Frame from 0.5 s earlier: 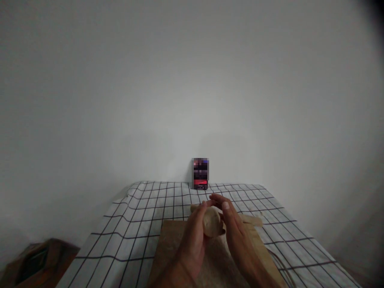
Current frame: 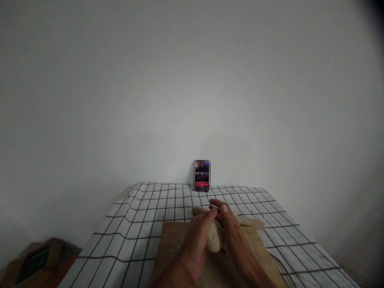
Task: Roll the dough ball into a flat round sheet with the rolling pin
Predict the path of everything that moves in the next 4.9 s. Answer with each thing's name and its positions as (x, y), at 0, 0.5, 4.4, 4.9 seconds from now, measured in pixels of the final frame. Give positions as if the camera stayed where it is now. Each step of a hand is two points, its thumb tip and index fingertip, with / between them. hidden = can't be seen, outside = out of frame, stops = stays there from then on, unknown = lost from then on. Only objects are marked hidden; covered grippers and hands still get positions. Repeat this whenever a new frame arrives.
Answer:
left hand: (218, 206)/(220, 217) (209, 200)/(213, 212) (234, 228)/(234, 233) unknown
right hand: (225, 203)/(210, 201) (217, 210)/(203, 205) unknown

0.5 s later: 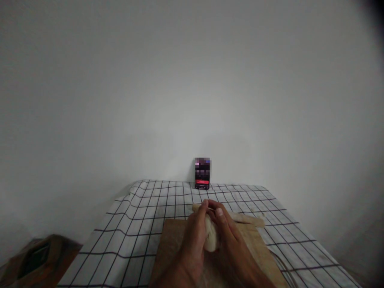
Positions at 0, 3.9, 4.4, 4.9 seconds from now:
pale dough ball: (210, 234) hidden hidden (229, 240)
left hand: (210, 198)/(213, 210) (235, 227)/(234, 232) unknown

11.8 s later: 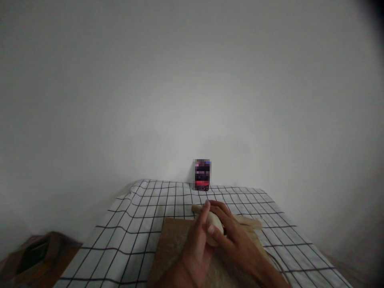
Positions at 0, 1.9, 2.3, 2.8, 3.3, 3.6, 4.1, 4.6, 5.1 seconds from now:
pale dough ball: (214, 226) (209, 213) (211, 219) hidden hidden hidden (217, 251) (214, 251) (213, 232)
wooden rolling pin: (233, 218) (233, 218) (233, 218) (233, 218) (233, 218) (229, 228) (230, 226) (225, 224) (229, 223)
left hand: (212, 204)/(218, 207) (215, 216)/(205, 195) (227, 220)/(224, 222) (224, 252)/(228, 244) (236, 256)/(236, 251) (245, 254)/(244, 274) (229, 272)/(232, 250) (229, 269)/(226, 252) (225, 245)/(220, 229)
right hand: (207, 227)/(201, 209) (214, 238)/(211, 202) (235, 202)/(227, 192) (232, 204)/(230, 202) (224, 219)/(226, 215) stops

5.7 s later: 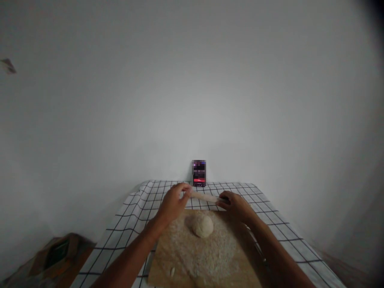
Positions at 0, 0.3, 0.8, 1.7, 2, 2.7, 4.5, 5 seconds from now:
wooden rolling pin: (209, 198) (201, 200) (197, 210) (196, 218) (192, 231) (178, 228) (218, 207) (222, 178)
left hand: (191, 191)/(193, 191) (194, 192)/(191, 199) (188, 201)/(184, 214) (186, 210)/(191, 212) (186, 213)/(192, 213) (164, 238)/(171, 214) (175, 155)/(178, 158) (209, 242)/(213, 217)
right hand: (219, 204)/(220, 202) (213, 206)/(214, 204) (216, 202)/(221, 217) (216, 206)/(223, 220) (219, 216)/(222, 229) (221, 216)/(226, 237) (231, 209)/(231, 232) (239, 185)/(242, 206)

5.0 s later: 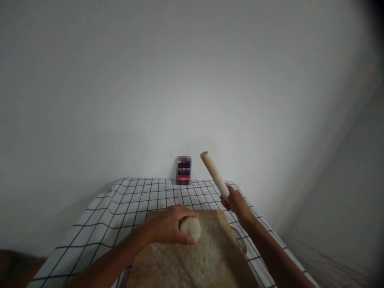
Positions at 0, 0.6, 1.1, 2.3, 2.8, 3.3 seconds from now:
pale dough ball: (190, 229) (189, 226) (188, 220) (176, 217) (182, 222) (187, 227)
wooden rolling pin: (217, 178) (212, 182) (208, 185) (206, 188) (202, 206) hidden
left hand: (194, 246)/(198, 218) (196, 247)/(201, 217) (193, 214)/(194, 215) (181, 194)/(178, 206) unknown
right hand: (225, 184)/(227, 205) (217, 188)/(217, 206) (215, 189)/(215, 207) (216, 188)/(216, 205) (206, 197)/(210, 206) unknown

